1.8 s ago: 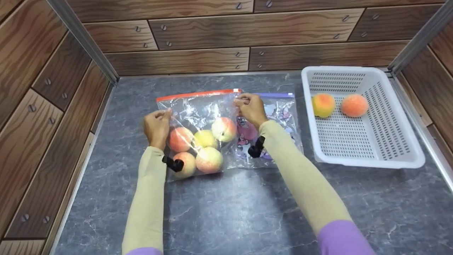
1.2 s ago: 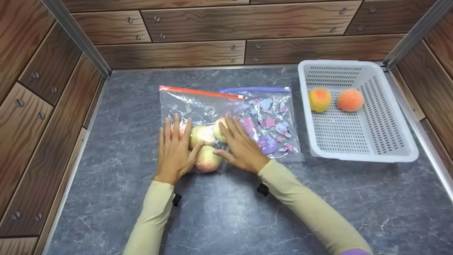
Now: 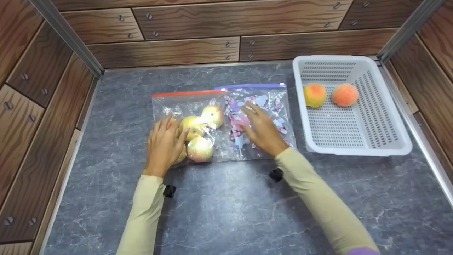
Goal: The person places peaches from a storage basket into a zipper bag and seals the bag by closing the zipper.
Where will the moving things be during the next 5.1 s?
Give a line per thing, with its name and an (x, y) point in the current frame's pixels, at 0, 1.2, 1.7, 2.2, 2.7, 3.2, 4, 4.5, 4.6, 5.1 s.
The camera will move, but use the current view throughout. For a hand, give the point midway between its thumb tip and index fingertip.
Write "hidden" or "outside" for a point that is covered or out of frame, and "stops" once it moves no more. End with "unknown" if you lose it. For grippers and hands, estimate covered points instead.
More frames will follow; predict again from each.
purple-zipper bag with cartoon print: (256, 123) (259, 123) (260, 123) (260, 129) (258, 135) (255, 148) (251, 166) (254, 169) (254, 170) (256, 176)
left hand: (195, 128) (231, 158) (242, 164) (261, 159) (252, 165) (240, 176) (228, 186) (245, 179) (252, 170) (271, 141)
right hand: (245, 120) (270, 153) (274, 150) (268, 159) (261, 165) (279, 135) (284, 129) (286, 135) (285, 135) (277, 141)

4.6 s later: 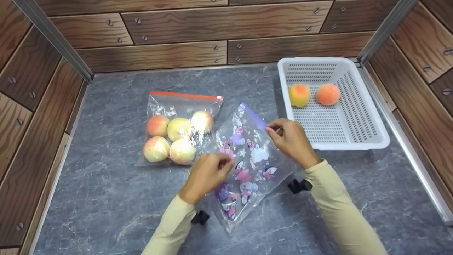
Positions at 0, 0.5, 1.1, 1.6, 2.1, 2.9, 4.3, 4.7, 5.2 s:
left hand: (240, 167) (258, 138) (255, 143) (247, 148) (253, 158) (230, 138) (236, 152) stops
right hand: (272, 133) (263, 138) (271, 135) (277, 136) (268, 143) (286, 127) (297, 117) (312, 75) (300, 97)

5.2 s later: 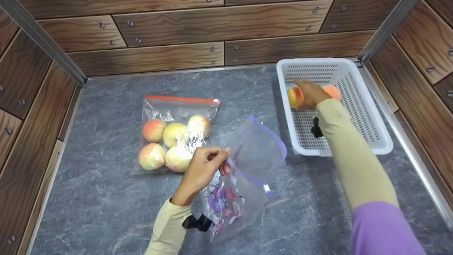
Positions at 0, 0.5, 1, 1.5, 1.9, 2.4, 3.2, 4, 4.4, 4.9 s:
yellow peach with orange blush: (297, 98) (297, 97) (305, 86) (307, 86) (290, 102) (272, 128) (238, 168) stops
right hand: (300, 99) (298, 101) (309, 91) (314, 90) (303, 106) (285, 129) (294, 118) (321, 84) (331, 88) (331, 96)

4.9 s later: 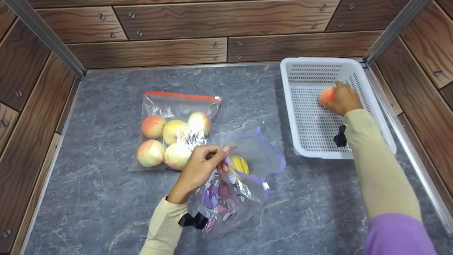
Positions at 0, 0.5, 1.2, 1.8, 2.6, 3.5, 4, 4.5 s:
pink-orange peach with pale side: (330, 98) (326, 102) (324, 112) (326, 113) (308, 108) (275, 145) (272, 152) (255, 171)
right hand: (335, 97) (328, 104) (326, 114) (325, 112) (314, 106) (285, 142) (281, 149) (284, 145)

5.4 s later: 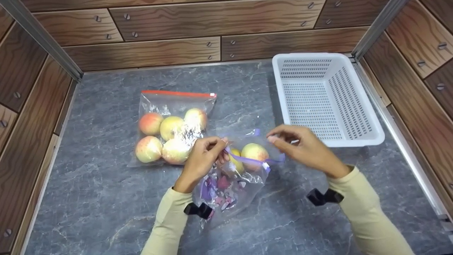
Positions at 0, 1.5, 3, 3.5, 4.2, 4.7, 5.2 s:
purple-zipper bag with cartoon print: (234, 174) (237, 171) (249, 169) (254, 165) (253, 149) (246, 146) (241, 149)
pink-orange peach with pale side: (254, 157) (239, 142) (228, 145) (232, 145) (228, 148) (226, 154) (222, 154)
left hand: (235, 149) (233, 139) (211, 127) (218, 117) (212, 124) (203, 128) (193, 132)
right hand: (272, 144) (269, 144) (263, 128) (267, 126) (298, 121) (305, 118) (302, 119)

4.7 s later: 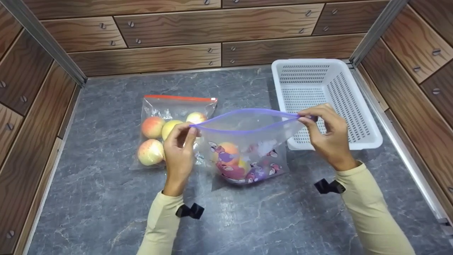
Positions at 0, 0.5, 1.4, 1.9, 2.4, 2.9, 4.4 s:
pink-orange peach with pale side: (226, 154) (222, 155) (218, 149) (216, 146) (217, 146) hidden (219, 153)
left hand: (203, 131) (195, 134) (252, 120) (293, 125) (288, 125) (278, 124) (229, 124)
right hand: (304, 121) (300, 122) (299, 125) (296, 125) (295, 124) (300, 124) (306, 121)

